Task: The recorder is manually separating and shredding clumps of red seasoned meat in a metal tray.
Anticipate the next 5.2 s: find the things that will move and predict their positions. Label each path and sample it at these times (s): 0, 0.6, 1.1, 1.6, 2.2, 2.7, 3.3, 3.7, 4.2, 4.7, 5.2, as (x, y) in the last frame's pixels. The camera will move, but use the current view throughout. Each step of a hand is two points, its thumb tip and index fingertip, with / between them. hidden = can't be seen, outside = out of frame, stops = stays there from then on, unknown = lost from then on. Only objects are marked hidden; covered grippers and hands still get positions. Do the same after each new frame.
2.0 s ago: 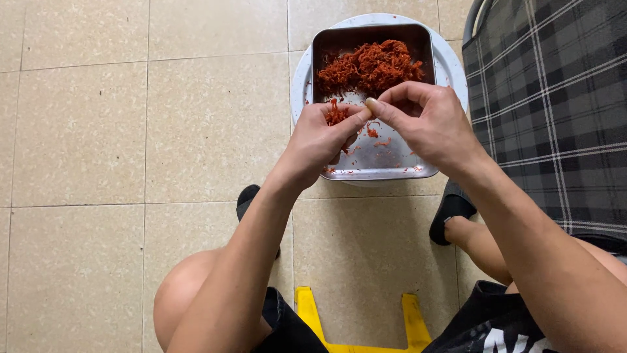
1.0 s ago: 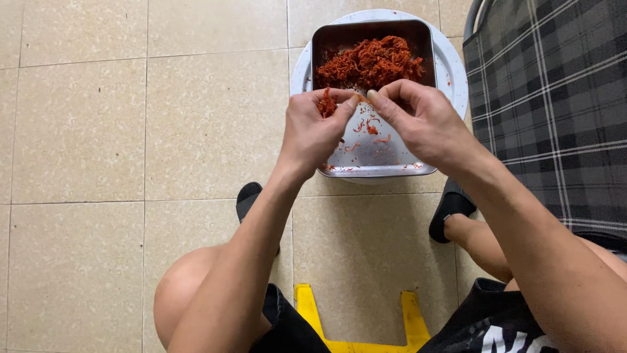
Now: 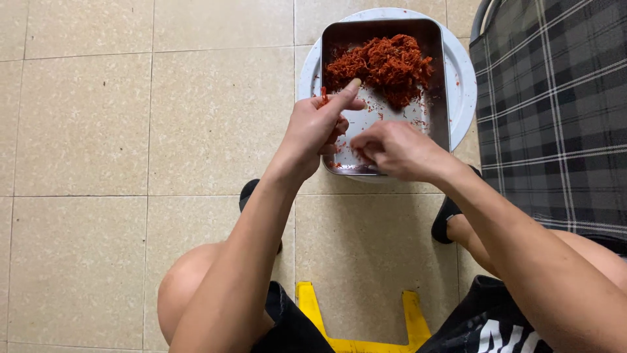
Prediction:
small clump of red shredded meat: (325, 99) (332, 105) (340, 109) (327, 107) (329, 106) (321, 104) (314, 104) (323, 107) (310, 103) (312, 107) (314, 109)
left hand: (355, 88)/(360, 110) (308, 74)/(347, 84) (352, 77)/(357, 94) (363, 105)/(366, 104) (371, 110)/(363, 108) (364, 109)/(354, 105) (358, 107)/(349, 106) (366, 111)/(358, 109) (355, 104)/(343, 106) (357, 111)/(342, 113) (352, 107)/(358, 104)
right hand: (370, 146)/(363, 147) (356, 113)/(357, 100) (383, 86)/(374, 85) (399, 74)/(391, 78) (386, 95)/(377, 94) (387, 92)/(378, 100) (393, 89)/(391, 104) (379, 99)/(380, 115) (376, 101)/(374, 119) (376, 101)/(375, 108) (375, 104)/(373, 106)

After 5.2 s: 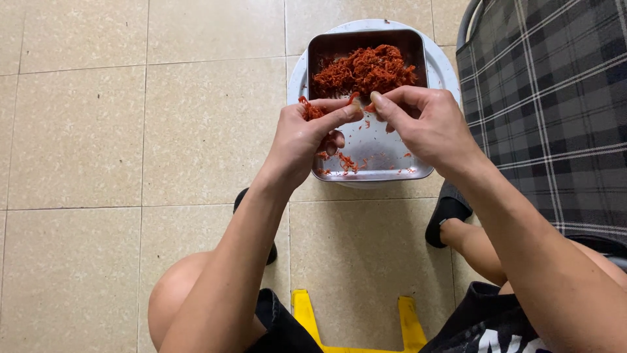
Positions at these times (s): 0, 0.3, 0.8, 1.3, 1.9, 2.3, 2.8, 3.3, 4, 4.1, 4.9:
left hand: (350, 109)/(355, 106) (353, 111)/(359, 113) (357, 116)/(361, 117) (352, 118)/(357, 120) (351, 114)/(357, 117) (352, 114)/(360, 118) (353, 111)/(358, 115) (356, 115)/(361, 118) (353, 110)/(356, 114) stops
right hand: (373, 105)/(371, 108) (367, 103)/(365, 102) (365, 102)/(369, 106) (374, 87)/(369, 98) (356, 102)/(359, 107) (357, 104)/(359, 112) (363, 102)/(362, 106) (360, 104)/(360, 111) (363, 101)/(356, 108) (362, 101)/(357, 108) (356, 105)/(354, 115)

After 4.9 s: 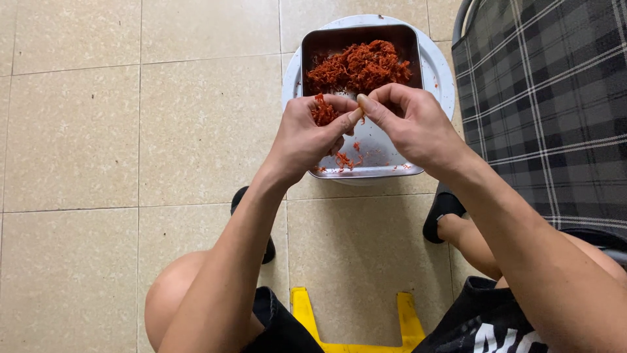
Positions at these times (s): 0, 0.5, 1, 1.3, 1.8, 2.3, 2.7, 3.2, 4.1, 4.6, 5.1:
small clump of red shredded meat: (323, 112) (311, 105) (322, 111) (317, 105) (326, 111) (321, 107) (317, 106) (327, 110) (321, 102) stops
left hand: (358, 113)/(359, 116) (345, 101)/(347, 104) (356, 108)/(361, 111) (349, 101)/(353, 105) (359, 106)/(364, 116) (354, 103)/(359, 107) (350, 101)/(357, 103) (362, 109)/(367, 111) (354, 98)/(356, 102) (355, 98)/(359, 103) (349, 99)/(350, 104)
right hand: (361, 103)/(359, 113) (377, 95)/(375, 100) (363, 102)/(363, 105) (379, 92)/(375, 101) (370, 99)/(367, 102) (371, 99)/(366, 112) (376, 102)/(375, 96) (371, 99)/(368, 102) (372, 96)/(366, 109) (384, 93)/(380, 88) (394, 86)/(388, 93)

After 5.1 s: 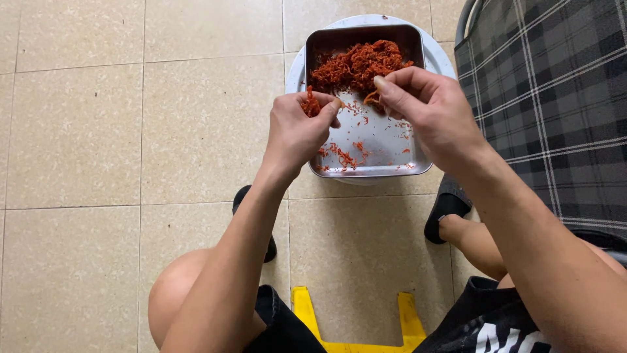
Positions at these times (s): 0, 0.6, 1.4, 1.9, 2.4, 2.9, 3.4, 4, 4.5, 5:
small clump of red shredded meat: (311, 104) (326, 112) (318, 118) (311, 102) (307, 107) (314, 109) (311, 111) (317, 115) (314, 113) (309, 110)
left hand: (339, 101)/(341, 106) (358, 114)/(350, 125) (322, 96)/(349, 96) (339, 99)/(358, 104) (335, 98)/(345, 99) (341, 102)/(352, 97) (344, 109)/(346, 94) (352, 117)/(350, 95) (347, 114)/(352, 105) (338, 107)/(338, 100)
right hand: (382, 87)/(377, 93) (379, 133)/(380, 127) (370, 115)/(365, 109) (360, 96)/(363, 96) (366, 91)/(367, 93) (357, 97)/(362, 100) (362, 92)/(365, 97) (355, 100)/(361, 104) (356, 95)/(355, 106) (350, 103)/(349, 113)

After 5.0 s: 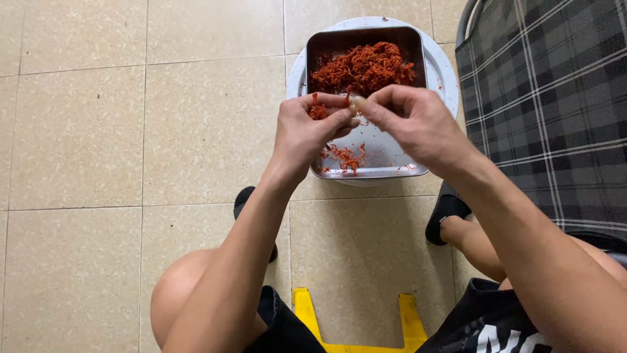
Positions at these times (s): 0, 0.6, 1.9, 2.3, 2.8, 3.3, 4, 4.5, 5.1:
small clump of red shredded meat: (317, 111) (317, 110) (314, 111) (317, 113) (318, 113) (315, 117) (318, 108) (318, 103) (304, 94)
left hand: (347, 110)/(348, 103) (356, 113)/(356, 104) (344, 105)/(350, 105) (350, 111)/(350, 87) (355, 120)/(345, 78) (345, 116)/(345, 112) (348, 107)/(356, 103) (346, 101)/(354, 101) (334, 93)/(344, 91)
right hand: (360, 107)/(358, 116) (365, 100)/(364, 102) (370, 102)/(369, 93) (363, 103)/(363, 97) (362, 106)/(359, 100) (350, 101)/(350, 103) (353, 95)/(355, 102) (351, 94)/(354, 100) (353, 86)/(348, 94)

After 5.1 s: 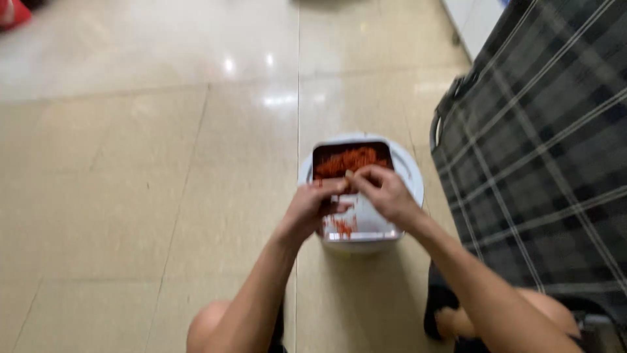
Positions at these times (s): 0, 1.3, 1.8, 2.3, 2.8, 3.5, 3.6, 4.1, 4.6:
small clump of red shredded meat: (317, 183) (327, 183) (330, 188) (327, 183) (323, 183) (317, 180) (320, 182) (332, 188) (333, 193)
left hand: (340, 183)/(348, 183) (348, 179)/(353, 181) (353, 182)/(360, 183) (347, 178)/(352, 182) (345, 177)/(349, 179) (338, 174)/(345, 177) (340, 175)/(346, 178) (356, 191)/(362, 192) (358, 194)/(362, 199)
right hand: (353, 178)/(350, 184) (363, 183)/(364, 188) (360, 182)/(363, 185) (361, 183)/(363, 189) (368, 182)/(368, 188) (370, 178)/(371, 183) (371, 178)/(371, 183) (366, 183)/(368, 189) (366, 183)/(370, 189)

